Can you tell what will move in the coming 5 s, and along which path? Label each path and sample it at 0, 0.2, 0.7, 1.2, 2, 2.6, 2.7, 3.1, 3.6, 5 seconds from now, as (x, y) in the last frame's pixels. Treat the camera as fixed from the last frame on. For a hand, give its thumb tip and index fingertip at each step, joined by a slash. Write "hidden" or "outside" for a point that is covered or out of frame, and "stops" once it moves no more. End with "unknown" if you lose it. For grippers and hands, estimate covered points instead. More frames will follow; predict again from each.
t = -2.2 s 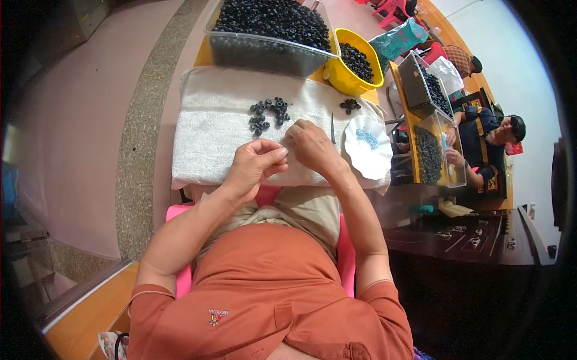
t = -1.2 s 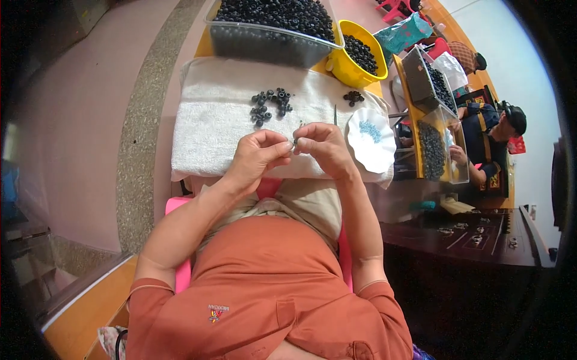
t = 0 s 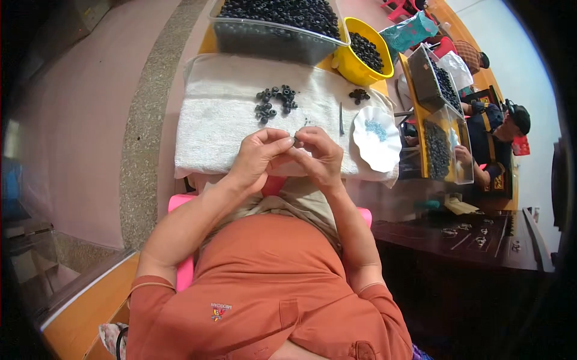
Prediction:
small black plastic ring: (296, 141) (295, 142) hidden hidden (294, 142) (299, 144) (312, 132) hidden hidden hidden
right hand: (292, 153)/(297, 137) (289, 151)/(296, 136) (285, 154)/(291, 138) (288, 150)/(294, 133) (292, 147)/(297, 135) (297, 148)/(302, 137) (312, 136)/(319, 125) (381, 59)/(389, 54) (304, 115)/(305, 107) (292, 145)/(293, 139)

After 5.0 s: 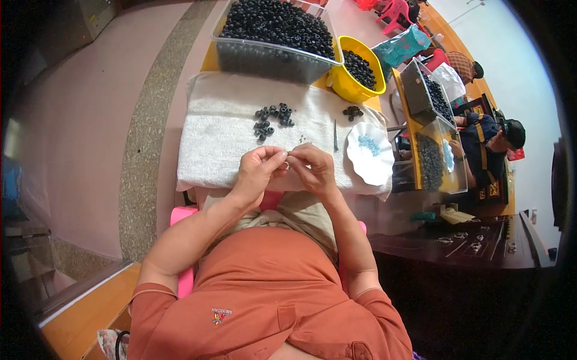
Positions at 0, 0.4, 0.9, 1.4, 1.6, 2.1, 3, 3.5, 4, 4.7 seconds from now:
small black plastic ring: (288, 155) (288, 155) (291, 160) (290, 162) (292, 165) (292, 164) (292, 164) (292, 164) (298, 168) (296, 166)
right hand: (289, 161)/(290, 155) (288, 162)/(290, 153) (290, 167)/(291, 157) (349, 156)/(351, 150) (367, 153)/(368, 148) (365, 152)/(363, 149) (368, 163)/(362, 159) (359, 161)/(355, 153) (303, 168)/(300, 162) (300, 170)/(296, 165)

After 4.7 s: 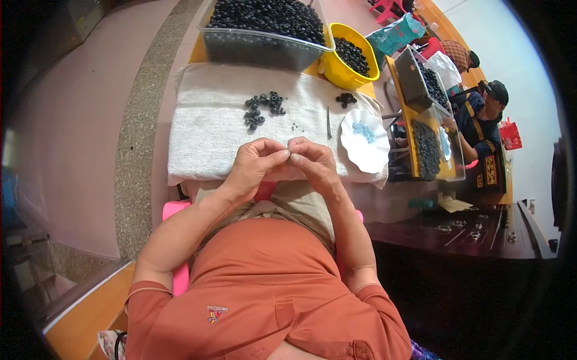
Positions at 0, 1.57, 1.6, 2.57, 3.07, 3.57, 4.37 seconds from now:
right hand: (292, 159)/(288, 154) (286, 117)/(285, 112) (286, 117)/(286, 112) (293, 118)/(293, 111) (301, 140)/(300, 135) (301, 142)/(298, 139) (295, 146)/(292, 142)

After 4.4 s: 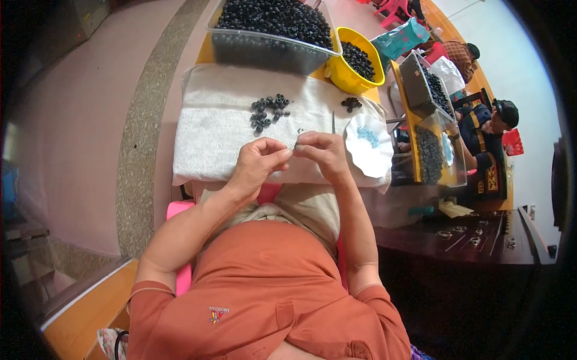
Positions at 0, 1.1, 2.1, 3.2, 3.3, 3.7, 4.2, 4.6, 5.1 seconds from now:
small black plastic ring: (297, 148) (292, 150) (289, 149) (290, 153) (290, 152) (293, 156) (287, 155) (287, 158) (285, 152)
right hand: (301, 150)/(298, 145) (296, 154)/(293, 149) (288, 163)/(291, 147) (287, 160)/(294, 148) (288, 160)/(293, 148) (288, 163)/(292, 151) (283, 165)/(289, 151) (283, 162)/(289, 151) (281, 163)/(286, 146)

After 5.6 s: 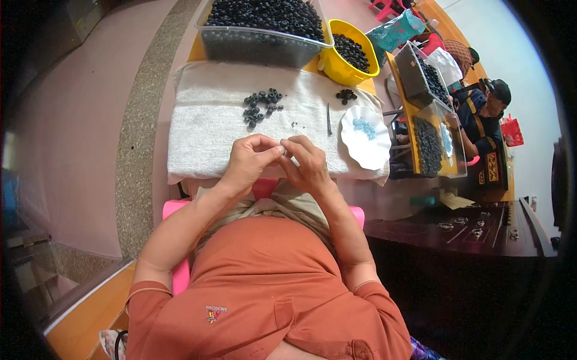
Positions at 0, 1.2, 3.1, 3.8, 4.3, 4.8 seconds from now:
small black plastic ring: hidden hidden hidden (287, 113) (281, 145) (282, 143)
right hand: (282, 155)/(284, 142) (283, 155)/(286, 144) (287, 111)/(287, 107) (288, 118)/(291, 110) (283, 154)/(280, 140) (282, 152)/(283, 141)

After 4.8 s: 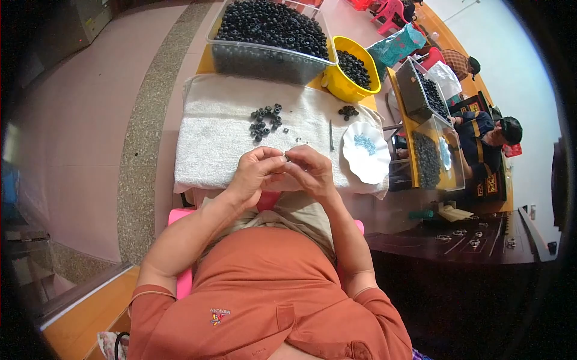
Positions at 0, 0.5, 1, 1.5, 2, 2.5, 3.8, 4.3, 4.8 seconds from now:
small black plastic ring: (287, 157) (288, 160) (289, 162) (289, 163) (290, 165) (290, 166) (298, 174) (296, 176) (290, 165)
left hand: (281, 158)/(280, 155) (285, 163)/(285, 158) (285, 162)/(284, 158) (283, 161)/(283, 158) (284, 161)/(283, 161) (284, 163)/(284, 162) (291, 170)/(290, 169) (292, 173)/(293, 172) (285, 163)/(285, 161)
right hand: (287, 166)/(287, 155) (289, 173)/(285, 164) (288, 171)/(288, 160) (288, 170)/(290, 159) (361, 148)/(361, 144) (358, 149)/(357, 148) (302, 177)/(300, 173) (299, 177)/(298, 173) (295, 173)/(294, 161)

